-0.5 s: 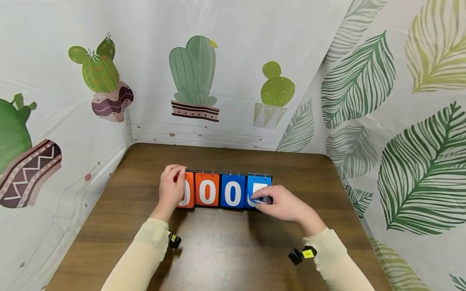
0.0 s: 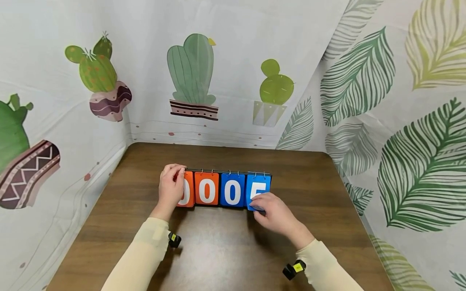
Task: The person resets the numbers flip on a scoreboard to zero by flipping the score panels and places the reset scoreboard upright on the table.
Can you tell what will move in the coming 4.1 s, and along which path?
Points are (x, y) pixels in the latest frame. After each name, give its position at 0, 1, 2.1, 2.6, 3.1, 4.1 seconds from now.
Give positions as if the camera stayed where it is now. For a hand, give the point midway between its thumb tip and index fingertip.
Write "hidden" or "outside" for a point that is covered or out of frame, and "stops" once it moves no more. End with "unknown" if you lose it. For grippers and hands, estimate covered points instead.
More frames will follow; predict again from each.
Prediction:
right hand: (246, 208) (242, 206) (266, 153) (250, 169) (250, 175) (251, 173)

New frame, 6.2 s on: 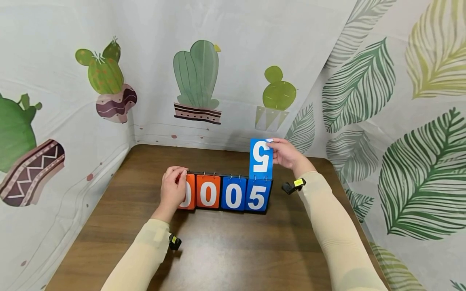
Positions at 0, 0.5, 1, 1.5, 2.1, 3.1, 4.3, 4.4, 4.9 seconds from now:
blue number card with 4 on front: (261, 158) (262, 159) (264, 163) (263, 175) (262, 192) (259, 195) stops
right hand: (258, 144) (257, 143) (256, 150) (257, 176) (252, 204) (249, 211) (242, 205) (242, 201) (264, 155)

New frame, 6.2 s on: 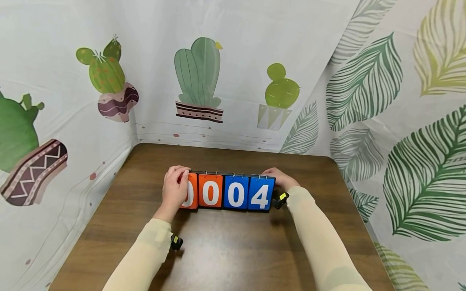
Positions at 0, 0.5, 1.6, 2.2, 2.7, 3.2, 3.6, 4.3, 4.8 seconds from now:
blue number card with 3 on front: hidden hidden hidden hidden hidden (262, 173) (264, 170) (263, 158) (263, 157)

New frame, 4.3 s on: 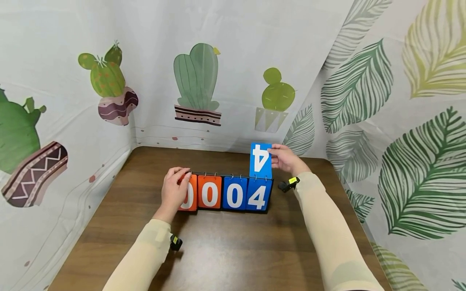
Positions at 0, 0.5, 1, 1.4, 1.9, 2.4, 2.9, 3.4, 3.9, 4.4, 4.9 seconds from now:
blue number card with 3 on front: (261, 160) (261, 158) (264, 163) (266, 181) (260, 193) stops
right hand: (263, 150) (261, 145) (262, 155) (259, 182) (250, 207) (247, 212) (248, 210) (248, 208) (262, 192) (271, 167) (256, 178)

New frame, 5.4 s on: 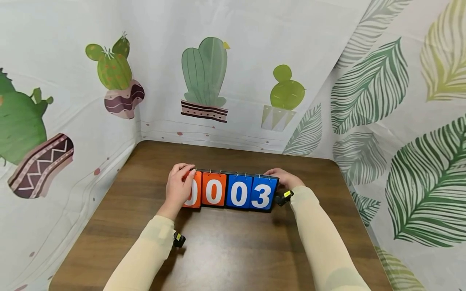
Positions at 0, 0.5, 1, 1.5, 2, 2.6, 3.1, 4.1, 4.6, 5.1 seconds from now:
blue number card with 2 on front: hidden hidden hidden hidden hidden (263, 173) (265, 174) (268, 157) (269, 157) (270, 165)
right hand: (258, 178) (260, 177) (260, 177) (259, 178) (259, 177) (261, 174) (259, 176) (266, 144) (264, 142) (265, 158)

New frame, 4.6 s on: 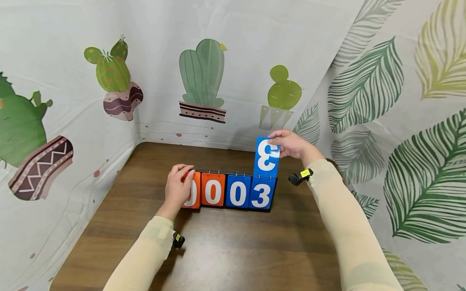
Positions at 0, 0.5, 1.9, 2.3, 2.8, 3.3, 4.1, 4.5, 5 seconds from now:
blue number card with 2 on front: (267, 157) (267, 165) (263, 195) stops
right hand: (262, 141) (262, 158) (252, 212) (252, 209) (249, 207) (252, 200) (260, 170) (258, 181) (259, 179)

